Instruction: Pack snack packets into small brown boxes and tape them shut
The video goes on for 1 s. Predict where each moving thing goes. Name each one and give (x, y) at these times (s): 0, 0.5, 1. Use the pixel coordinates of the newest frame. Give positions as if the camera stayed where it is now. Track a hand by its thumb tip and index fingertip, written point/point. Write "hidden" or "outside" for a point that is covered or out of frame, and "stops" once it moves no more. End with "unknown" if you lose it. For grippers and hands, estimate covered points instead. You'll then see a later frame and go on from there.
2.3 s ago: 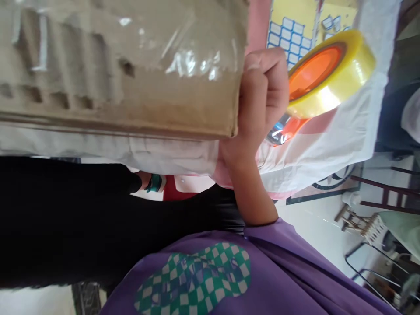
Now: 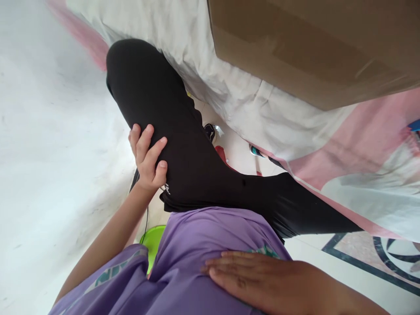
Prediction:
left hand: (164, 164)/(165, 138) (180, 314)/(211, 267) (183, 289)/(214, 264)
right hand: outside/(210, 277) outside/(225, 284) outside

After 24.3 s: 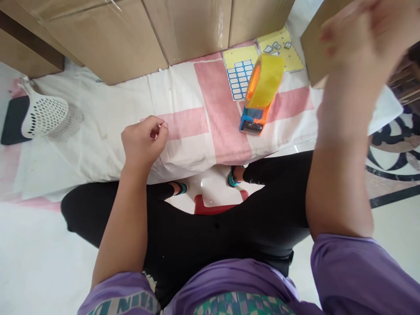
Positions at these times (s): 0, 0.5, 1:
tape dispenser with yellow tape roll: (261, 93) (261, 93) (253, 87)
left hand: (163, 126)/(164, 129) (182, 132)/(182, 134) (147, 117)/(150, 119)

